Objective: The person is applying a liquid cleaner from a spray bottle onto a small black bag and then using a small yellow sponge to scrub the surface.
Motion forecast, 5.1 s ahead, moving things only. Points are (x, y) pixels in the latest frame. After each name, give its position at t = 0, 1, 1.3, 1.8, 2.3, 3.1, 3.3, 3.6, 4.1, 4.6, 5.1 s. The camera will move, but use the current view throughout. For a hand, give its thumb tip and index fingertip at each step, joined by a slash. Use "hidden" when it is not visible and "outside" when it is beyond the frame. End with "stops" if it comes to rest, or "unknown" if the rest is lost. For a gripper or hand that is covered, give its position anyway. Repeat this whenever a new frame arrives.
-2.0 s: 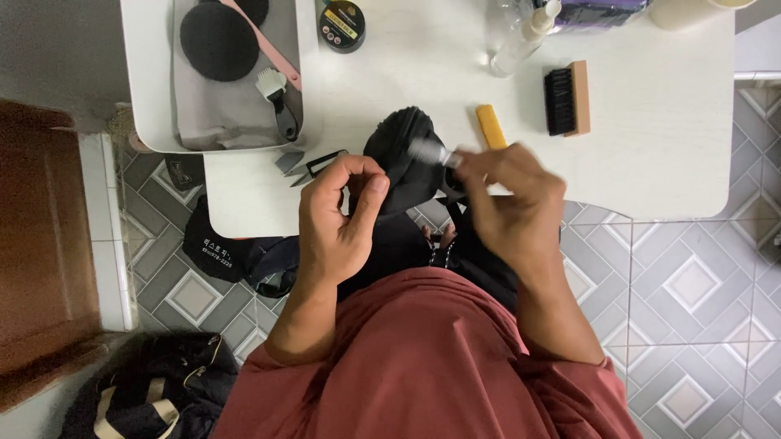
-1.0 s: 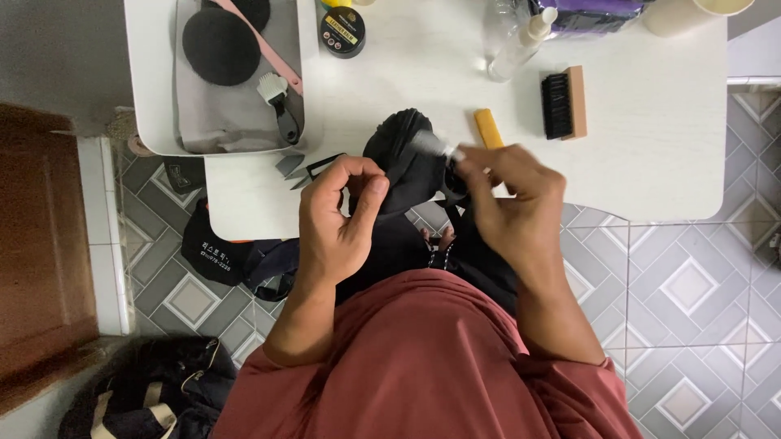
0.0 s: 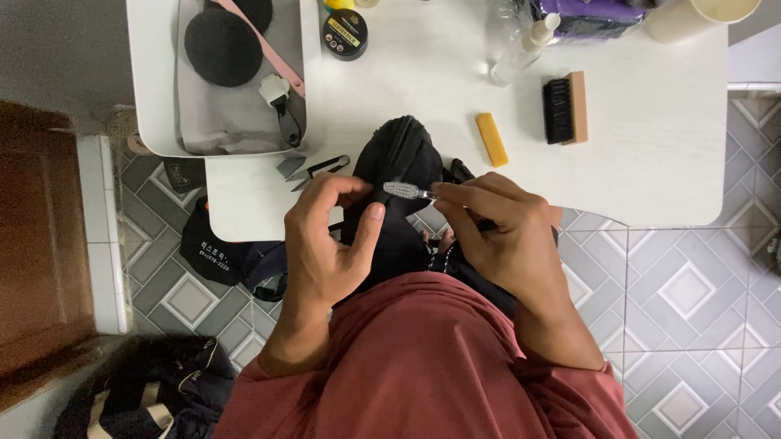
small black bag: (399, 168) (403, 168) (402, 169) (403, 167) (404, 168) (399, 167) (395, 166) (400, 170) (416, 183) stops
clear-handled toothbrush: (439, 196) (460, 166) (452, 173) (464, 164) (467, 169) (512, 114) (507, 105) (502, 111) (459, 230) (452, 237) (455, 250)
left hand: (376, 200)/(369, 190) (378, 192)/(372, 198) (378, 194)/(372, 197) (376, 189)/(372, 195) (376, 191)/(371, 197) (347, 212)/(361, 187) (343, 209)/(352, 196) (353, 213)/(356, 204) (383, 236)/(388, 225) (398, 223)/(399, 222) (366, 212)/(367, 205)
right hand: (440, 198)/(430, 194) (458, 169)/(449, 169) (452, 178)/(443, 181) (471, 168)/(460, 166) (464, 172)/(458, 169) (522, 124)/(520, 106) (517, 126)/(514, 101) (515, 136)/(506, 106) (433, 232)/(438, 216) (426, 223)/(428, 220) (449, 219)/(441, 231)

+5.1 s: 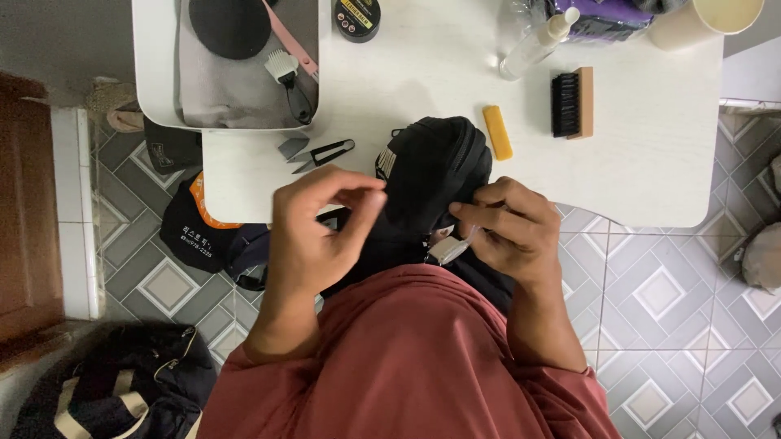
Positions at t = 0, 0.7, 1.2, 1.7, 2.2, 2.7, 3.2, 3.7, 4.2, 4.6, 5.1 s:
small black bag: (436, 171) (437, 168) (429, 155) (432, 164) (430, 166) (438, 166) stops
clear-handled toothbrush: (471, 234) (462, 241) (536, 166) (516, 113) stops
clear spray bottle with white nozzle: (535, 46) (535, 46) (535, 46) (535, 46) (581, 62) (529, 198) (542, 200) (583, 166) (561, 37) (550, 56) (561, 59)
left hand: (383, 192)/(385, 185) (422, 208)/(402, 202) (402, 187)/(413, 187) (417, 213)/(392, 173) (391, 194)/(379, 214) (397, 192)/(393, 213) (399, 196)/(392, 216) (399, 197)/(390, 217) (393, 198)/(378, 217) stops
right hand: (462, 205)/(454, 216) (449, 211)/(444, 225) (537, 162)/(521, 166) (526, 103)/(547, 77) (575, 46)/outside (485, 208)/(532, 152) (502, 192)/(546, 151) (550, 145)/(608, 117) (543, 30)/outside (520, 49)/(547, 47) (522, 66)/(580, 35)

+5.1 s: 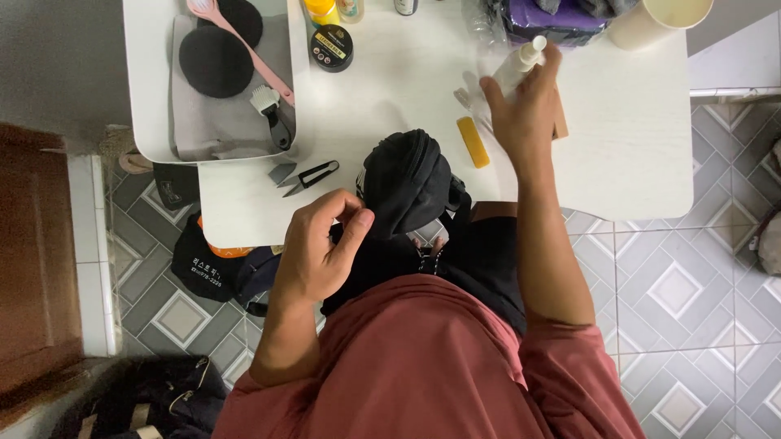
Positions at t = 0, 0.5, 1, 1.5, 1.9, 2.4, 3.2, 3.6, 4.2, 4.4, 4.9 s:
clear-handled toothbrush: (484, 122) (496, 126) (445, 222) (442, 214) (461, 187) (463, 197) (471, 201) (467, 192) (450, 206) (462, 189) (471, 171)
left hand: (368, 212)/(357, 230) (373, 209)/(369, 228) (372, 208)/(368, 225) (375, 215)/(370, 223) (381, 222)/(374, 219) (388, 228)/(380, 214) (371, 221)/(365, 212) (389, 214)/(369, 210) (382, 214)/(368, 211) (379, 211)/(370, 210) (375, 208)/(367, 210)
right hand: (487, 80)/(535, 47) (502, 138)/(503, 131) (455, 230)/(432, 215) (454, 224)/(434, 221) (479, 201)/(459, 193) (484, 213)/(467, 225) (481, 206)/(471, 230) (474, 201)/(462, 211) (468, 213)/(447, 215) (478, 203)/(463, 219) (488, 182)/(467, 175)

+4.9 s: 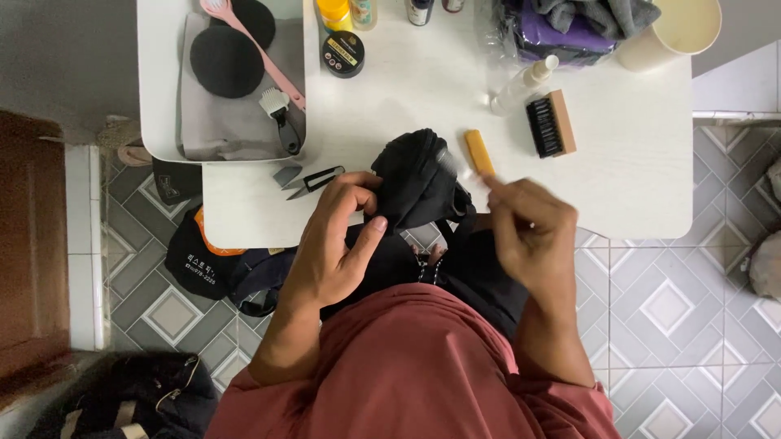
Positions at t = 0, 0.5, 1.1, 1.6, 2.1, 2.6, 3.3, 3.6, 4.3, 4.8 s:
clear-handled toothbrush: (480, 184) (474, 182) (471, 193) (476, 175) (476, 175) (475, 177) (456, 208) (463, 194) (455, 200) (457, 187)
right hand: (495, 195)/(475, 187) (489, 194)/(471, 182) (480, 203)/(466, 210) (492, 194)/(474, 182) (491, 191)/(475, 181) (493, 193)/(473, 185) (466, 218)/(454, 237) (479, 204)/(463, 216) (462, 210)/(448, 214) (474, 205)/(458, 215)

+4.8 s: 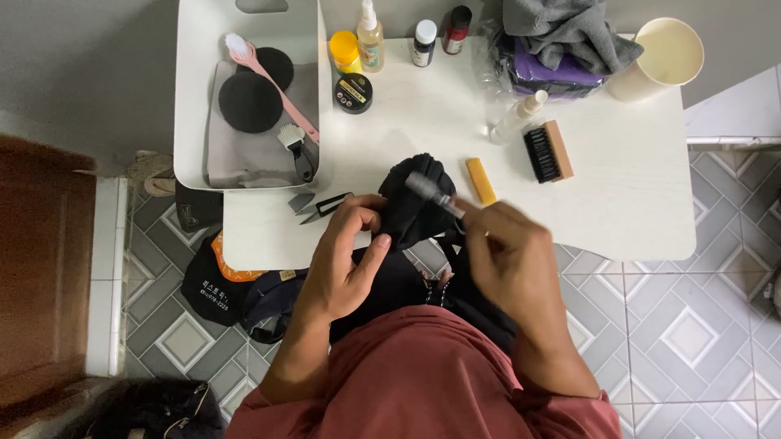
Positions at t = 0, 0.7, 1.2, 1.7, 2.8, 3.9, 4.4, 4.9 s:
small black bag: (417, 201) (414, 201) (419, 200) (433, 204) (433, 211) stops
clear-handled toothbrush: (455, 209) (454, 219) (503, 207) (487, 210) (484, 198) (434, 251) (459, 214) (471, 231)
left hand: (385, 233)/(380, 237) (425, 247)/(379, 176) (417, 238)/(392, 180) (437, 235)/(406, 183) (435, 259)/(358, 199) (435, 259)/(353, 199) (435, 258)/(352, 199) (433, 261)/(360, 198)
right hand: (471, 224)/(457, 234) (473, 234)/(458, 232) (512, 217)/(503, 195) (497, 216)/(483, 202) (498, 214)/(489, 210) (441, 255)/(436, 260) (471, 229)/(465, 227) (483, 233)/(475, 235)

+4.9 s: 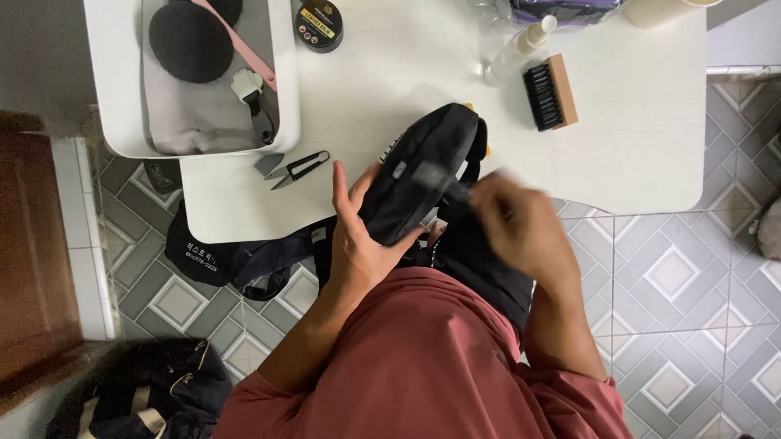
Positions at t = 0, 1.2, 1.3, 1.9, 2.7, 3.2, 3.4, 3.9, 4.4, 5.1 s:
small black bag: (420, 173) (415, 174) (417, 177) (415, 177) (412, 178) (407, 175) (415, 153) (417, 147) (436, 153) (443, 161)
clear-handled toothbrush: (464, 193) (440, 224) (482, 170) (445, 190) (478, 143) (446, 149) (460, 142) (491, 136) (509, 162) (514, 187)
left hand: (422, 227)/(334, 161) (421, 224)/(349, 175) (422, 229)/(357, 181) (419, 225)/(363, 184) (422, 228)/(361, 183) (405, 207)/(376, 150) (438, 167)/(394, 115) (445, 179)/(378, 121) (463, 182)/(386, 129) (456, 193)/(405, 177)
right hand: (477, 195)/(468, 198) (453, 224)/(448, 230) (499, 183)/(490, 180) (457, 192)/(453, 199) (487, 155)/(484, 151) (459, 162)/(456, 153) (464, 164)/(467, 151) (493, 161)/(505, 132) (519, 183)/(508, 168) (542, 211)/(523, 220)

